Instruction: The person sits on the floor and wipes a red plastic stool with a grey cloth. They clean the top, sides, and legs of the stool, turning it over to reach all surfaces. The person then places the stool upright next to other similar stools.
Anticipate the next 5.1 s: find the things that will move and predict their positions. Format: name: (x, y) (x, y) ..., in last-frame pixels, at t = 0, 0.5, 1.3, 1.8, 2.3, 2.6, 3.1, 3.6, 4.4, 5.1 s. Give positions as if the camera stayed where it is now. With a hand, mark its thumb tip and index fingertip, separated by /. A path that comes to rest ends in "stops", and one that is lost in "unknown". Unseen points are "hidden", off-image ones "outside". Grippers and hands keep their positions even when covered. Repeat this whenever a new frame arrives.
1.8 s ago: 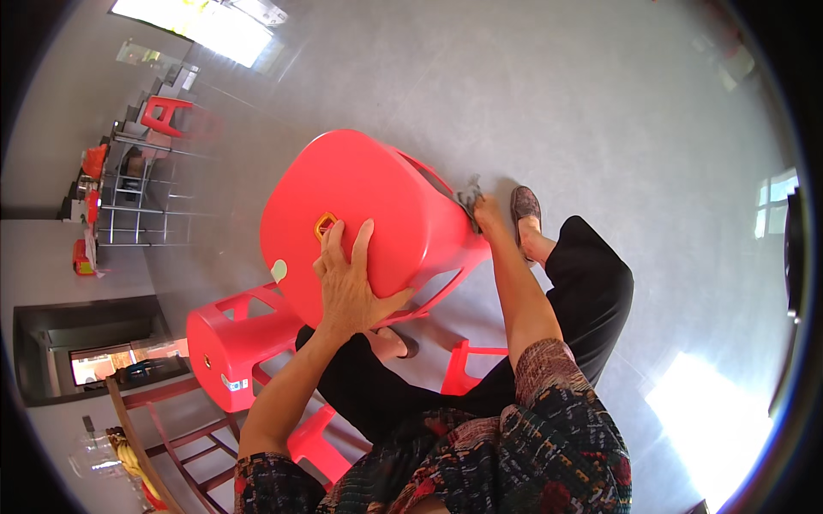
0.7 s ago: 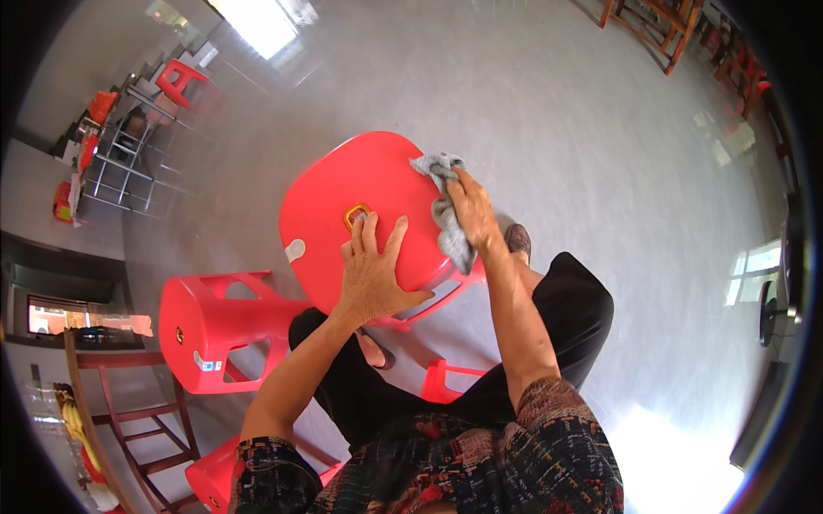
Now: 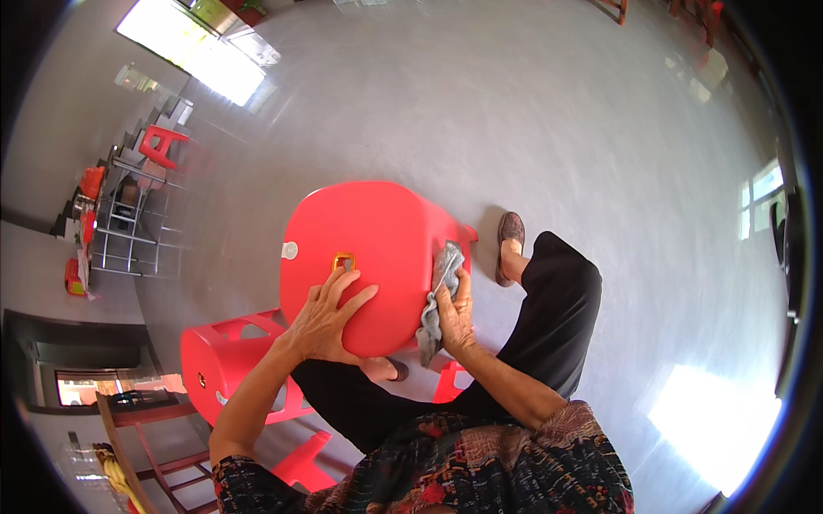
red plastic stool: (370, 267) (375, 286) (375, 285) (367, 286) (364, 282) (356, 284) (361, 284) (368, 288) (364, 284) (363, 280)
grey cloth: (440, 296) (419, 268) (414, 273) (447, 239) (436, 227) (424, 257) (384, 214) (421, 270) (391, 217) (421, 248)
left hand: (365, 356)/(373, 287) (410, 340)/(378, 276) (409, 330)/(378, 270) (411, 340)/(375, 276) (414, 334)/(381, 271) (415, 333)/(383, 272) (420, 337)/(385, 273) (400, 321)/(377, 271) (401, 323)/(360, 275) (311, 314)/(305, 306)
right hand: (438, 286)/(449, 269) (421, 274)/(431, 240) (415, 277)/(422, 250) (447, 224)/(441, 224) (433, 215)/(427, 208) (430, 259)/(430, 234) (361, 206)/(379, 205) (411, 285)/(443, 246) (378, 220)/(385, 201) (414, 253)/(433, 222)

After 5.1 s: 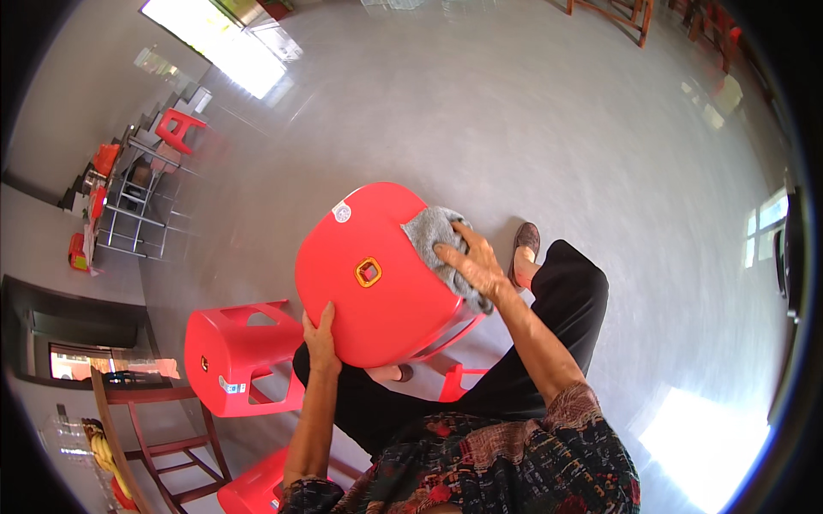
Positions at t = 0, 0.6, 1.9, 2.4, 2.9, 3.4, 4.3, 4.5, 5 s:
red plastic stool: (385, 274) (395, 284) (389, 288) (392, 284) (399, 283) stops
grey cloth: (444, 247) (437, 244) (410, 224) (425, 213) (464, 281) (445, 231) (460, 240) (468, 256) (489, 286)
left hand: (329, 304)/(321, 296) (401, 331)/(371, 287) (408, 332)/(375, 285) (405, 327)/(373, 281) (404, 326)/(372, 281) (398, 327)/(370, 282) (409, 329)/(375, 281) (408, 327)/(376, 280) (407, 314)/(375, 273)
right hand: (437, 251)/(455, 224) (435, 243)/(448, 222) (403, 224)/(405, 196) (425, 209)/(421, 199) (466, 277)/(474, 267) (437, 226)/(438, 218) (453, 232)/(457, 230) (460, 249)/(465, 252) (480, 286)/(479, 290)

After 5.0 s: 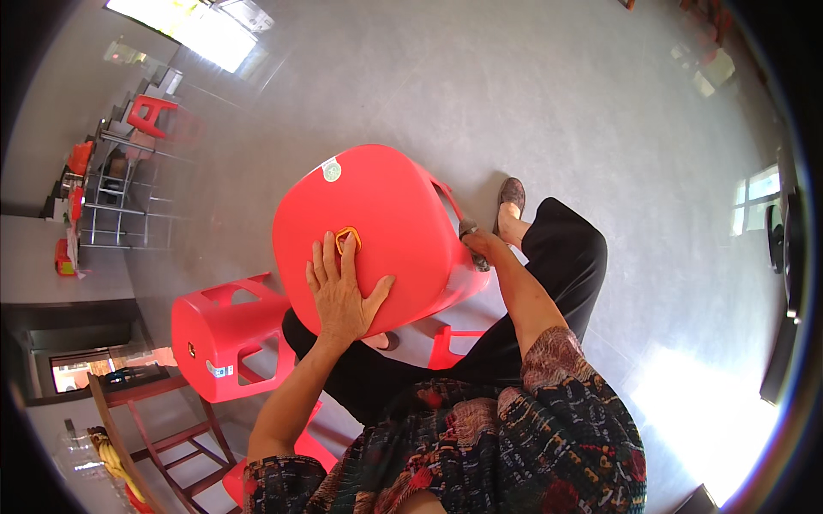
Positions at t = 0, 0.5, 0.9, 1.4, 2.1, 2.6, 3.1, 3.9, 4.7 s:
red plastic stool: (373, 243) (368, 242) (364, 246) (361, 244) (367, 242) (360, 242) (362, 229) (359, 226) (371, 228)
grey cloth: (473, 244) (464, 237) (376, 160) (379, 188) (416, 166) (429, 279) (436, 211) (412, 178) (462, 228)
left hand: (387, 279)/(349, 239) (387, 283)/(347, 240) (385, 291)/(346, 245) (395, 284)/(351, 240) (344, 320)/(331, 317) (280, 245)/(267, 234) (401, 297)/(364, 239) (403, 305)/(365, 241) (395, 303)/(364, 237)
right hand: (464, 244)/(463, 248) (467, 243)/(458, 231) (373, 156)/(383, 158) (401, 221)/(379, 185) (394, 163)/(396, 172) (403, 296)/(457, 246) (426, 219)/(442, 183) (395, 164)/(399, 182) (450, 229)/(455, 227)

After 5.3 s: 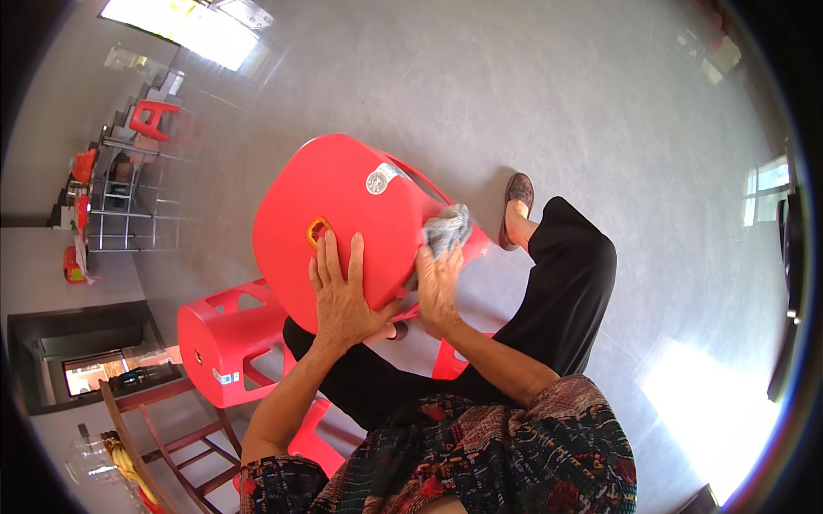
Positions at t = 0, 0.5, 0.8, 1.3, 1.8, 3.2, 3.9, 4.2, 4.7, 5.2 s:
red plastic stool: (359, 234) (352, 233) (349, 227) (341, 231) (333, 235) (348, 232) (339, 236) (347, 237) (359, 253) (382, 258)
grey cloth: (444, 234) (456, 211) (456, 215) (371, 144) (351, 141) (305, 241) (419, 239) (440, 235) (483, 244) (501, 302)
left hand: (397, 301)/(357, 238) (397, 307)/(357, 240) (400, 304)/(360, 239) (405, 306)/(361, 239) (405, 297)/(358, 236) (298, 282)/(270, 277) (281, 185)/(282, 189) (292, 154)/(308, 173) (280, 231)/(301, 242) (366, 284)/(371, 305)
right hand: (416, 251)/(438, 228) (456, 209)/(453, 211) (453, 204)/(448, 212) (357, 113)/(358, 129) (349, 170)/(348, 150) (279, 260)/(264, 245) (410, 190)/(419, 179) (429, 175)/(430, 181) (468, 206)/(452, 194) (492, 266)/(480, 260)

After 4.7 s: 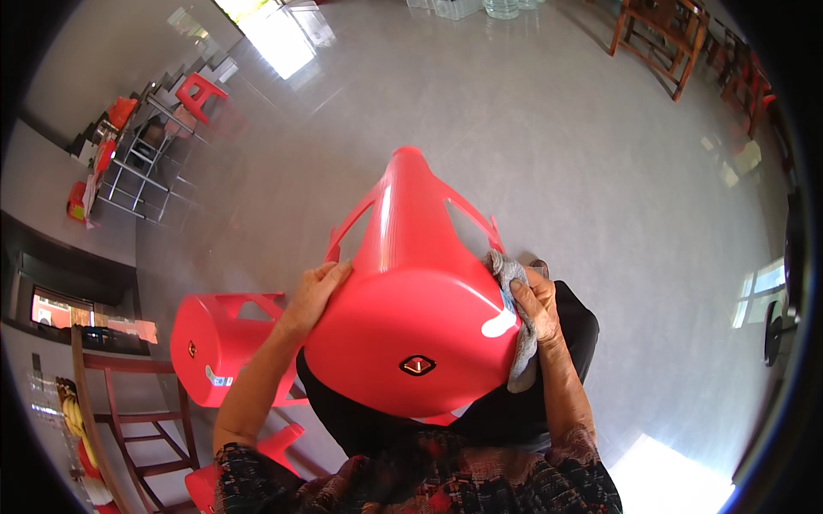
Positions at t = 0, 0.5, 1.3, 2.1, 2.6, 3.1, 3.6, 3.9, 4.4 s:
red plastic stool: (411, 302) (428, 312) (413, 308) (411, 300) (407, 305) (404, 304) stops
grey cloth: (517, 317) (518, 369) (454, 236) (454, 260) (438, 221) (431, 231) (422, 152) (425, 177) (404, 230)
left hand: (345, 262)/(357, 278) (412, 331)/(405, 350) (437, 366)/(412, 380) (431, 357)/(409, 373) (430, 361)/(408, 376) (435, 363)/(410, 379) (438, 367)/(411, 384) (436, 363)/(411, 380) (445, 359)/(424, 376)
right hand: (513, 284)/(500, 271) (518, 337)/(509, 331) (424, 209)/(426, 189) (429, 272)/(438, 224) (454, 190)/(456, 172) (416, 266)/(410, 234) (415, 157)/(420, 145) (426, 190)/(423, 172) (402, 259)/(388, 237)

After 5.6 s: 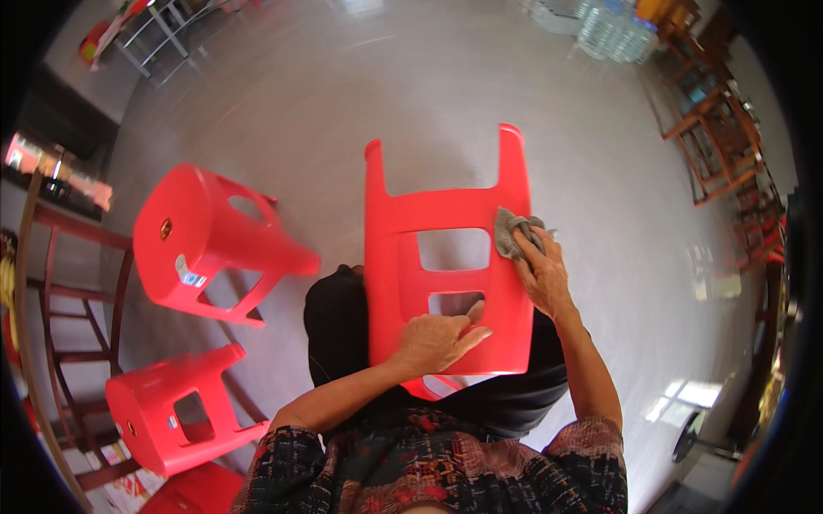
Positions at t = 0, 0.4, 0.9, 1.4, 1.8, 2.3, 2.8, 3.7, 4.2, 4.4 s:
red plastic stool: (449, 274) (444, 274) (443, 265) (444, 263) (447, 266) (459, 264) (479, 274) (476, 270) (472, 264) (472, 263)
grey cloth: (518, 234) (452, 198) (374, 185) (376, 200) (430, 202) (508, 278) (505, 219) (467, 170) (489, 214) (463, 204)
left hand: (487, 333)/(454, 339) (492, 334)/(466, 333) (495, 341)/(471, 338) (490, 338)/(466, 335) (485, 336)/(461, 330) (467, 302)/(452, 310) (461, 283)/(461, 296) (457, 299)/(451, 295) stops
right hand: (520, 259)/(516, 231) (446, 221)/(433, 203) (376, 218)/(371, 215) (375, 237)/(373, 234) (433, 225)/(417, 214) (507, 303)/(512, 276) (492, 239)/(500, 213) (443, 190)/(439, 170) (479, 250)/(471, 233) (451, 234)/(441, 217)

